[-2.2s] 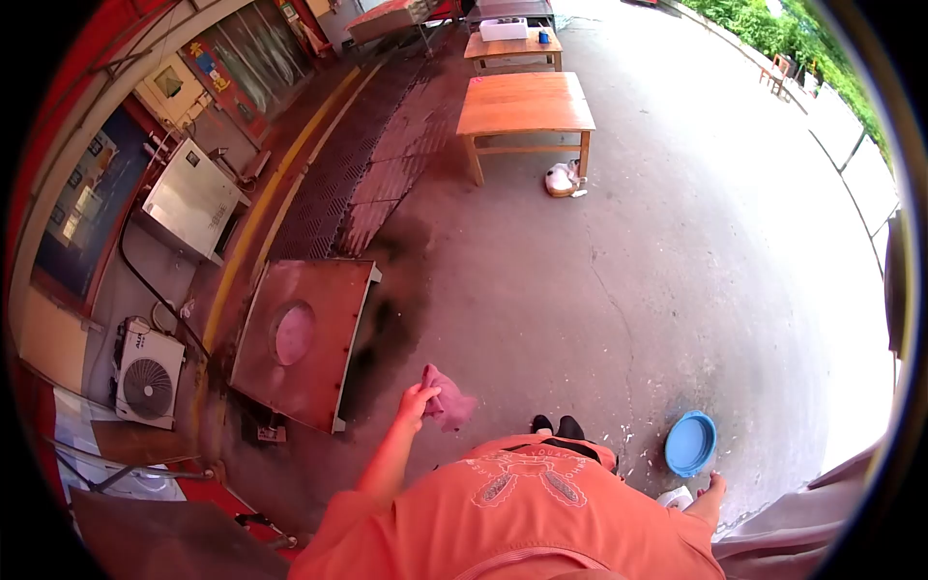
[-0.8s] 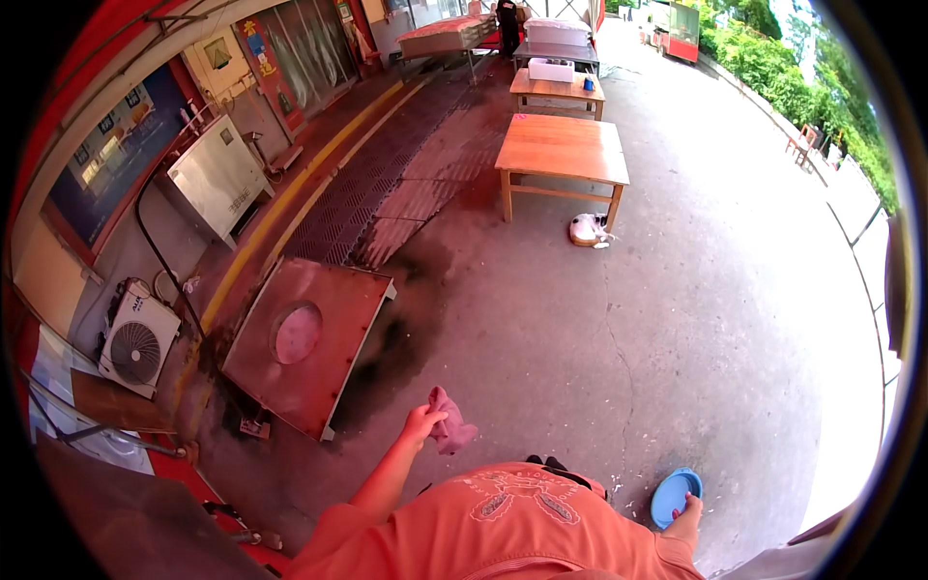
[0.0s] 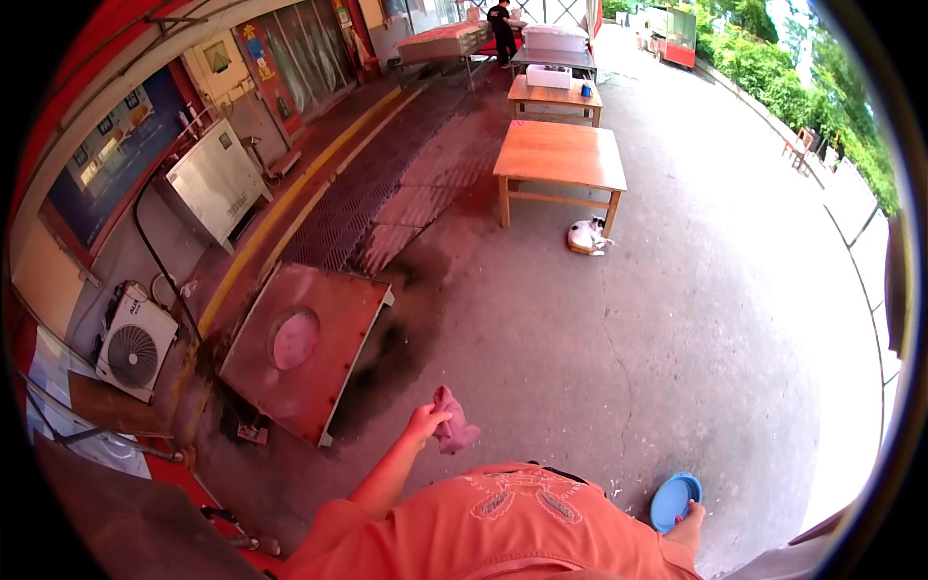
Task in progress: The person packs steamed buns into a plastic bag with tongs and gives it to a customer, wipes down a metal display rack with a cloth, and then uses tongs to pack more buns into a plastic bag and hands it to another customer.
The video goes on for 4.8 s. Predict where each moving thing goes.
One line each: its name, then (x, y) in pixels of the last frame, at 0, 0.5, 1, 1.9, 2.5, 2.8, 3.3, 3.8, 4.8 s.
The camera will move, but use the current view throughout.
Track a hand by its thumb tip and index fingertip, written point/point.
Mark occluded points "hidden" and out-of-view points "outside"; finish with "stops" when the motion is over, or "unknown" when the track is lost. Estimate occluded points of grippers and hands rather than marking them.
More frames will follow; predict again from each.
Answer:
maroon cleaning cloth: (454, 422) (459, 420) (461, 417) (459, 421) (463, 418) (464, 418) (464, 420) (466, 420) (480, 417)
left hand: (449, 415)/(449, 411) (455, 410)/(455, 408) (459, 410)/(458, 408) (457, 413)/(456, 412) (462, 412)/(461, 410) (463, 411)/(462, 409) (463, 412)/(462, 410) (465, 412)/(464, 409) (482, 411)/(478, 405)
right hand: (693, 503)/(689, 503) (692, 519)/(687, 516) (696, 520)/(691, 519) (692, 516)/(686, 515) (693, 514)/(689, 515) (697, 512)/(693, 515) (695, 509)/(692, 513) (718, 510)/(714, 515) (651, 468)/(650, 476)

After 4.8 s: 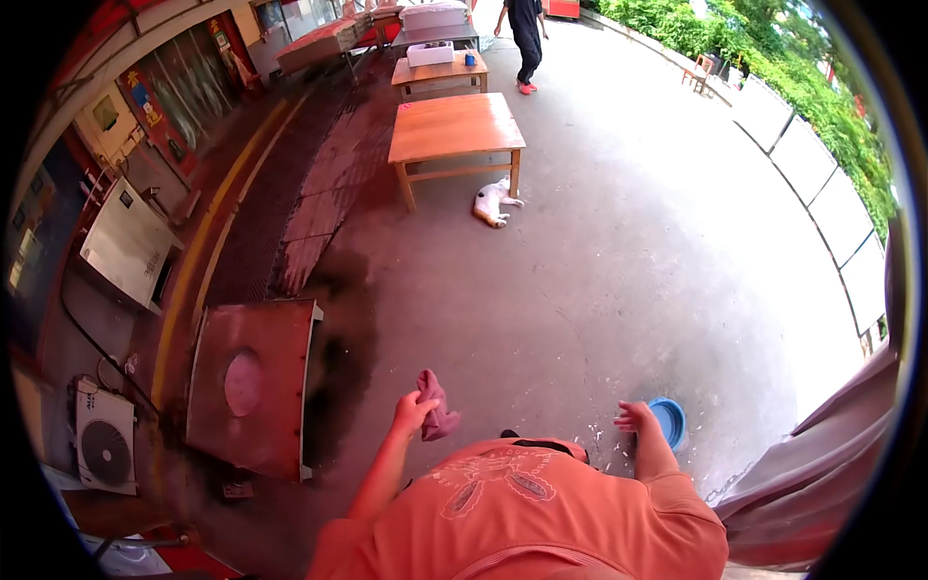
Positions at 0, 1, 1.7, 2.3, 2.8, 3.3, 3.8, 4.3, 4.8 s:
maroon cleaning cloth: (436, 407) (558, 334) (584, 144) (677, 238) (709, 276) (714, 275) (704, 279) (694, 312) (684, 331)
left hand: (436, 401)/(431, 396) (347, 210)/(328, 167) (364, 87)/(343, 35) (655, 150)/(658, 126) (767, 199)/(773, 191) (625, 259)/(622, 254) (686, 291)/(686, 293) (683, 323)/(698, 336) (700, 307)/(724, 324)
right hand: (624, 406)/(625, 412) (542, 352)/(539, 333) (595, 134)/(608, 123) (665, 264)/(669, 256) (687, 295)/(695, 302) (694, 295)/(704, 307) (688, 297)/(692, 309) (672, 334)/(681, 355) (670, 334)/(675, 357)

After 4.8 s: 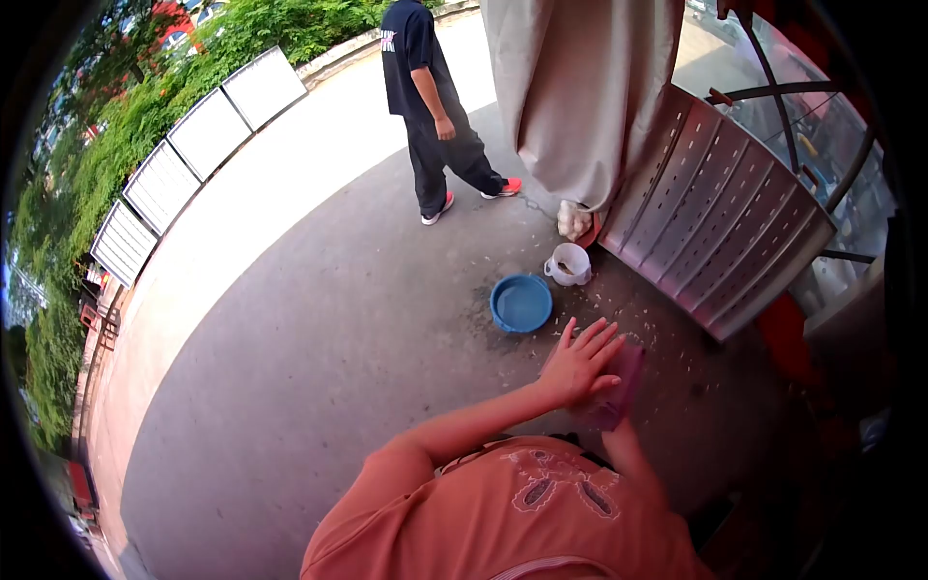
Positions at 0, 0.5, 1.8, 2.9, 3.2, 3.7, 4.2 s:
maroon cleaning cloth: (612, 384) (641, 386) (791, 318) (819, 198) stops
left hand: (613, 386)/(618, 343) (631, 449)/(657, 415) (792, 234)/(789, 239) (723, 278)/(715, 281) (708, 279)/(700, 281) (736, 253)/(732, 250) (776, 215)/(767, 197)
right hand: (583, 390)/(596, 367) (632, 428)/(642, 411) (790, 305)/(792, 306) (818, 208)/(821, 195) (817, 207)/(822, 195) (760, 231)/(752, 212) (754, 228)/(742, 244)

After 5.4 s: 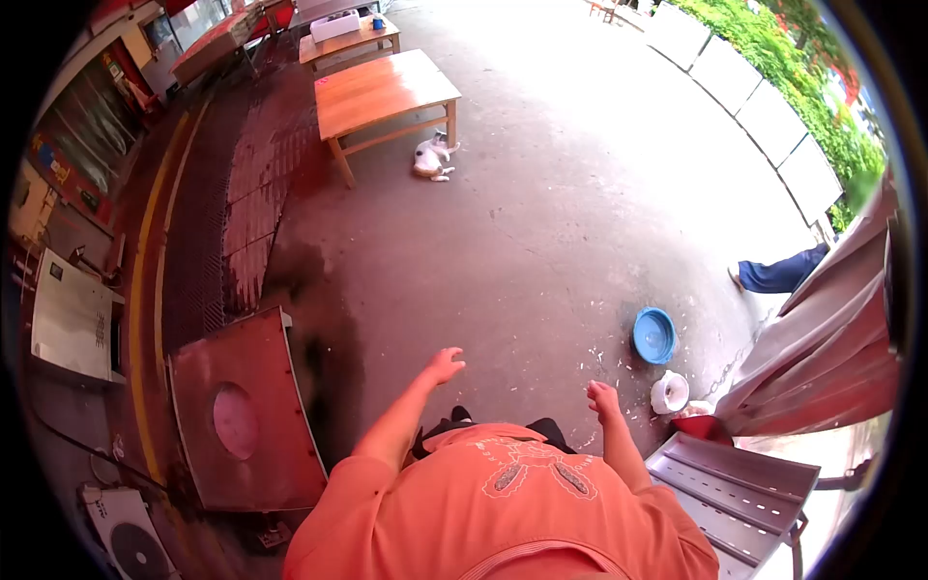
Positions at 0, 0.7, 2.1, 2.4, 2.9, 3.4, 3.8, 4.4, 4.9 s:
left hand: (462, 367)/(459, 353) (361, 292)/(360, 291) (213, 187)/(212, 189) (204, 152)/(201, 156) (218, 101)/(218, 100) (211, 100)/(211, 103) (247, 42)/(246, 43) (240, 52)/(239, 51) (266, 18)/(266, 19)
right hand: (587, 385)/(586, 386) (464, 220)/(475, 228) (247, 109)/(250, 112) (272, 116)/(277, 116) (272, 84)/(274, 85) (253, 58)/(256, 59) (284, 43)/(284, 43) (273, 25)/(275, 26) (293, 25)/(295, 26)

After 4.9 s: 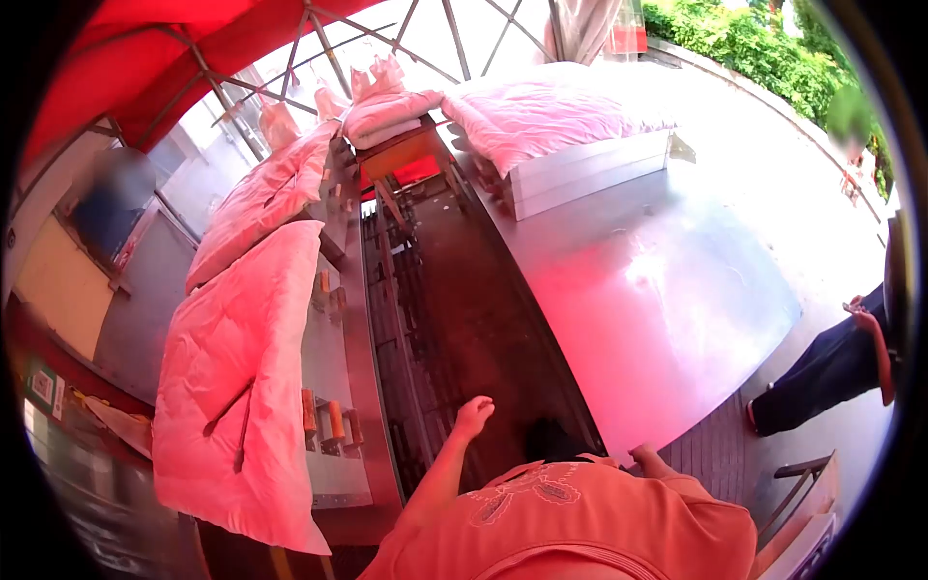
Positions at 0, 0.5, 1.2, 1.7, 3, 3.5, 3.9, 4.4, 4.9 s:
left hand: (491, 411)/(488, 406) (386, 384)/(390, 386) (406, 162)/(405, 164) (386, 101)/(382, 95) (380, 96)/(376, 94) (348, 101)/(343, 98) (333, 101)/(332, 100) (324, 100)/(324, 100) (320, 88)/(320, 89)
right hand: (627, 442)/(631, 442) (487, 263)/(493, 267) (447, 113)/(454, 105) (452, 115)/(454, 105) (451, 109)/(451, 102) (447, 94)/(449, 95) (418, 92)/(419, 92) (416, 96)/(417, 97) (380, 93)/(379, 95)

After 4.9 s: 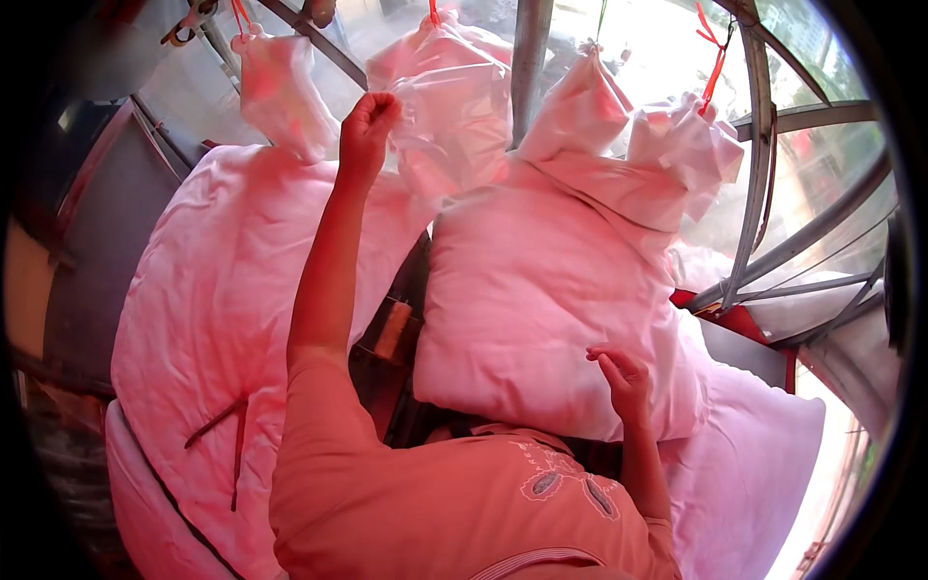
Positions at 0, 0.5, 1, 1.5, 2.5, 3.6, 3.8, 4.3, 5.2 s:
clear plastic bag: (447, 128) (581, 346) (588, 394) (586, 384) (485, 439) outside outside outside (190, 508)
metal tongs: (228, 434) (228, 434) (228, 434) (228, 434) (228, 434) (228, 434) (222, 450) (258, 497) (322, 316)
left hand: (394, 102)/(396, 103) (555, 367)/(553, 362) (592, 318)/(595, 306) (587, 312)/(588, 307) (434, 425)/(432, 433) outside outside outside (191, 539)/(161, 520)
right hand: (603, 359)/(597, 355) (634, 304)/(604, 293) (649, 342)/(647, 324) (636, 346)/(645, 327) (542, 387)/(543, 366) outside (238, 459)/(202, 432) (241, 474)/(232, 465) (342, 315)/(313, 290)

